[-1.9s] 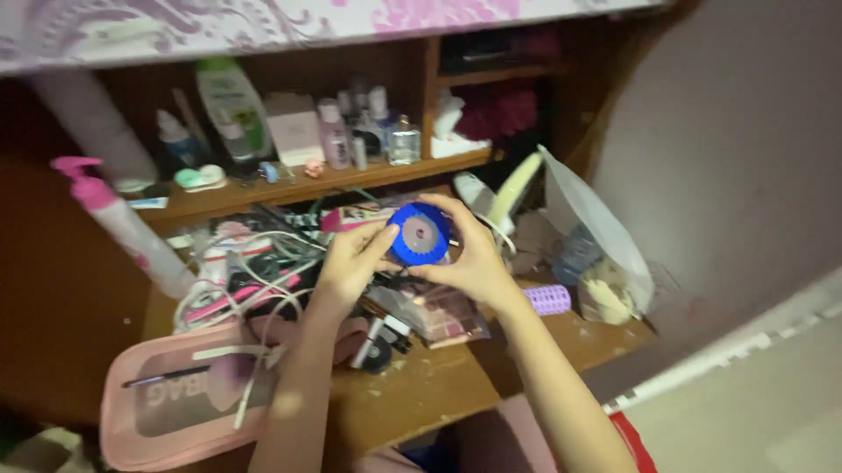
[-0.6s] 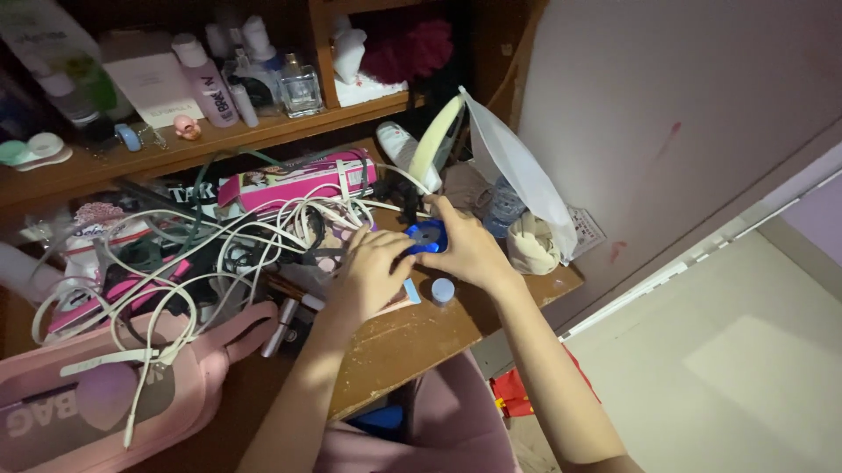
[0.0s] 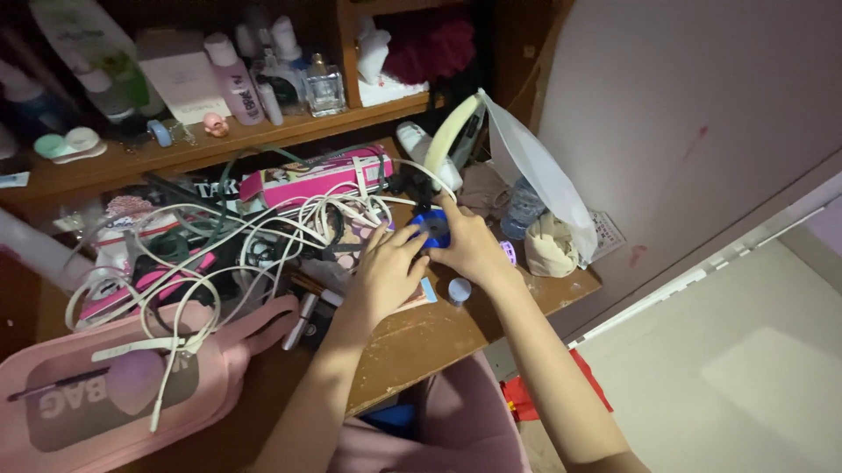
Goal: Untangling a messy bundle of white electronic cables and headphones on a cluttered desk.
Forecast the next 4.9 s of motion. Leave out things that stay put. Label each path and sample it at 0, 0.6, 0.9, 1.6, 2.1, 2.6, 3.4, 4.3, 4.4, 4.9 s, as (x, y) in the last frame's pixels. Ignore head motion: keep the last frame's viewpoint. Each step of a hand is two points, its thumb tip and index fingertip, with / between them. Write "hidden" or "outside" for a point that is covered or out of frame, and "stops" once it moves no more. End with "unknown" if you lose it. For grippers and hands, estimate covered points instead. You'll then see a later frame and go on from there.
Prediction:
blue ribbon spool: (433, 229) (416, 229) (424, 228) stops
dark green ribbon: (250, 158) (250, 158) (250, 158) (250, 158) (250, 158) (250, 158) (250, 158) (252, 155) (255, 151) (190, 126)
left hand: (428, 255)/(426, 234) (386, 234)/(396, 232) (332, 256)/(340, 254) (117, 281)/(136, 278) (102, 258)/(117, 241) (73, 253)/(75, 235) (144, 269)/(159, 251) (272, 288)/(280, 268) (280, 294)/(284, 268) (218, 227)/(226, 201)
right hand: (429, 252)/(434, 201) (397, 244)/(406, 202) (350, 265)/(349, 223) (163, 284)/(150, 239) (126, 258)/(123, 240) (92, 271)/(73, 235) (199, 275)/(194, 231) (295, 179)/(298, 157) (290, 173)/(295, 151) (239, 152)/(229, 144)

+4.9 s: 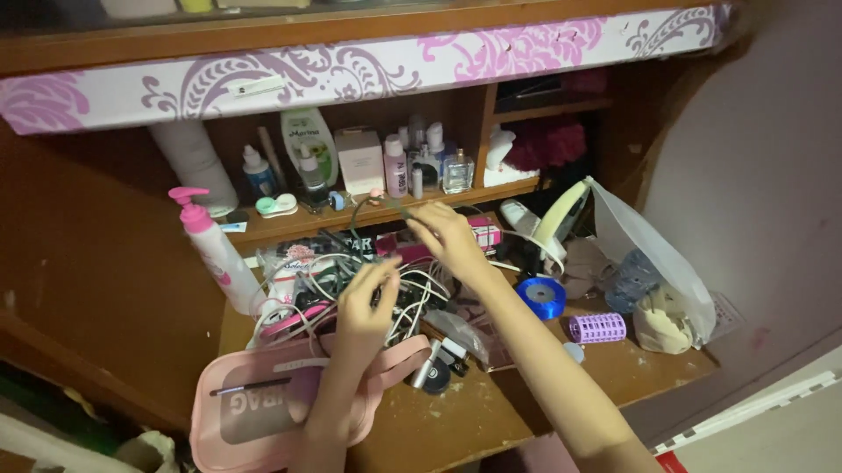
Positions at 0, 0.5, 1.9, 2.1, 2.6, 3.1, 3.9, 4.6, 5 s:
dark green ribbon: (388, 204) (357, 226) (395, 217) (383, 245) (413, 234) (404, 240) (391, 249) (385, 269) (385, 260)
left hand: (396, 279)/(402, 260) (368, 238)/(376, 238) (319, 255)/(318, 229) (360, 232)/(381, 201) (388, 255)/(398, 242) (381, 257)/(392, 267) (397, 269)/(391, 270) (386, 255)/(379, 260) (377, 250)/(370, 256)
right hand: (410, 223)/(402, 217) (385, 250)/(365, 227) (405, 251)/(391, 256) (394, 271)/(376, 278) (418, 233)/(408, 227) (398, 248)/(391, 236) (399, 259)/(387, 260) (400, 280)/(409, 298) (394, 273)/(400, 282)

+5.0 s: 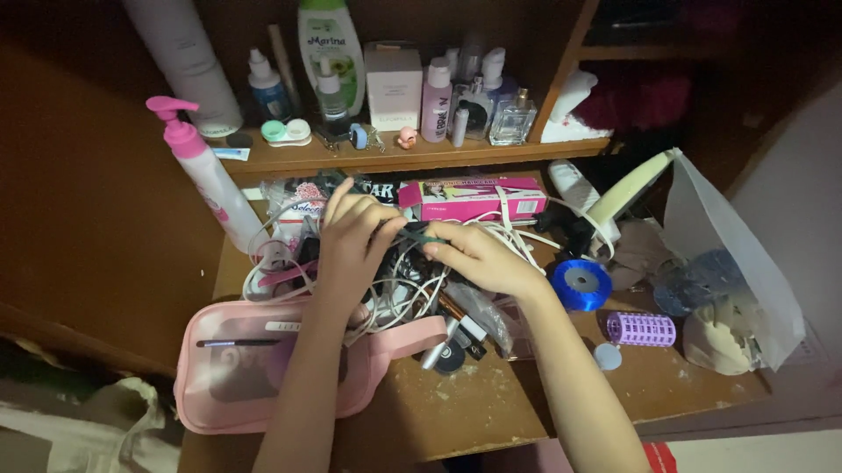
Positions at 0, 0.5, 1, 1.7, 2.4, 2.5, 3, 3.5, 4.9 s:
dark green ribbon: (416, 234) (425, 230) (504, 190) (508, 193) (453, 196) (443, 198) (425, 228) (476, 228) (546, 171)
left hand: (405, 216)/(396, 221) (394, 217)/(414, 212) (411, 221)/(416, 211) (414, 226)/(404, 252) (429, 229)/(416, 260) (425, 226)/(414, 253) (414, 223)/(396, 217) (385, 208)/(405, 206) (399, 212)/(393, 208)
right hand: (423, 249)/(429, 260) (437, 242)/(422, 254) (528, 195)/(525, 195) (533, 196)/(522, 165) (448, 215)/(437, 207) (440, 220)/(436, 220) (432, 238)/(441, 261) (502, 204)/(512, 238) (577, 172)/(562, 173)

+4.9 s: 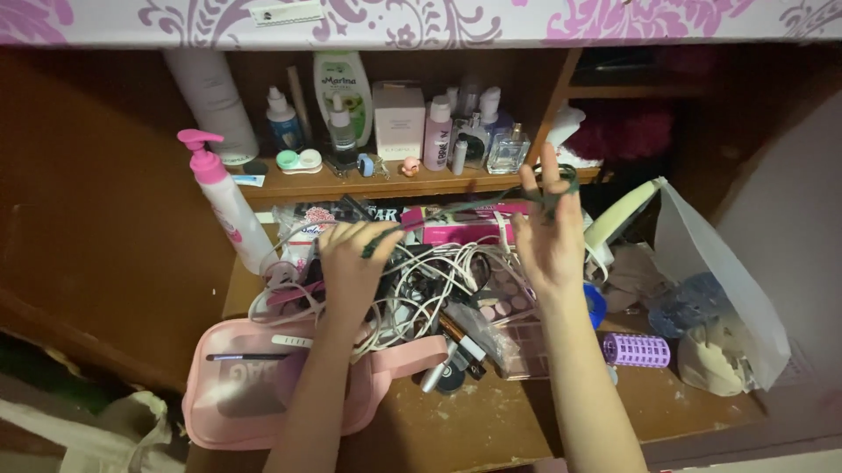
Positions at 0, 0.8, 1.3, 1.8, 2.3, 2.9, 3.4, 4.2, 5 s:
dark green ribbon: (537, 194) (531, 194) (484, 203) (466, 236) (469, 228) (434, 251) (430, 250) (497, 207) (423, 243)
left hand: (403, 231)/(397, 228) (381, 231)/(375, 274) (381, 241)/(383, 276) (344, 230)/(370, 223) (445, 306)/(437, 307) (400, 245)/(401, 231) (386, 254)/(383, 280) (412, 283)/(441, 266) (372, 260)/(404, 264)
right hand: (565, 196)/(551, 197) (549, 190)/(534, 184) (466, 218)/(458, 210) (453, 268)/(467, 258) (476, 229)/(462, 226) (442, 260)/(446, 278) (438, 258)/(438, 266) (509, 217)/(501, 169) (433, 260)/(436, 252)

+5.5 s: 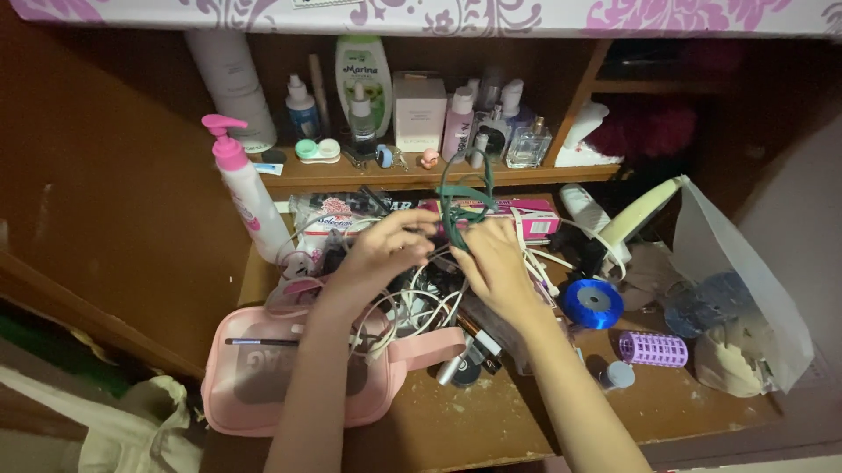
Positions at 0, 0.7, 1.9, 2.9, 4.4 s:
dark green ribbon: (459, 213) (486, 234) (514, 194) (417, 273) (466, 228)
left hand: (430, 253)/(435, 218) (308, 190)/(320, 193) (370, 226)/(401, 241) (295, 206)/(343, 182) (391, 215)/(404, 210)
right hand: (454, 250)/(460, 248) (517, 221)/(507, 251) (520, 205)/(512, 170) (421, 286)/(423, 301) (490, 242)/(468, 240)

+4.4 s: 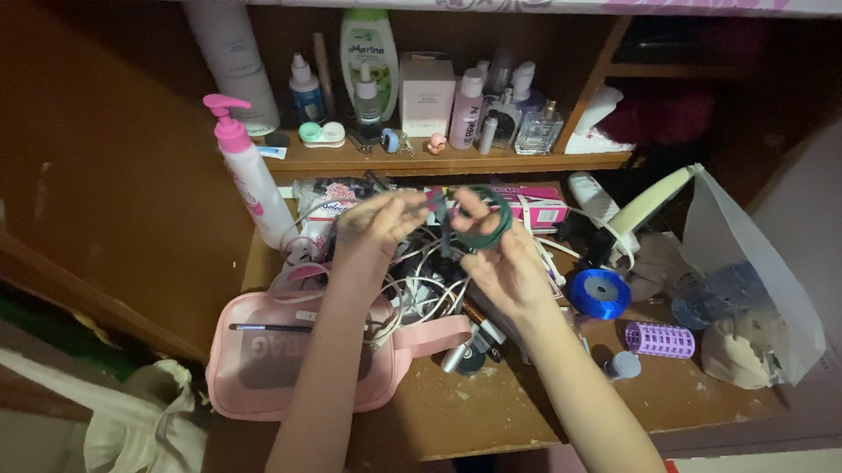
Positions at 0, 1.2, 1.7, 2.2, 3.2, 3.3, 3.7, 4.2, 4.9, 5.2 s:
dark green ribbon: (476, 219) (470, 234) (468, 232) (461, 231) (484, 215) (481, 215) (480, 217) (480, 214) (461, 207) (461, 205)
left hand: (398, 206)/(412, 200) (432, 228)/(444, 220) (431, 250)/(442, 216) (429, 213)/(430, 203) (428, 228)/(449, 222) (428, 227)/(446, 216) (437, 229)/(451, 225) (445, 253)/(456, 223) (448, 227)/(441, 210) (450, 227)/(454, 222)
right hand: (500, 234)/(477, 232) (504, 231)/(487, 237) (500, 229)/(483, 235) (489, 238)/(472, 243) (509, 222)/(495, 214) (502, 222)/(487, 216) (478, 224)/(463, 208) (467, 225)/(458, 202) (471, 224)/(459, 199) (452, 231)/(450, 215)

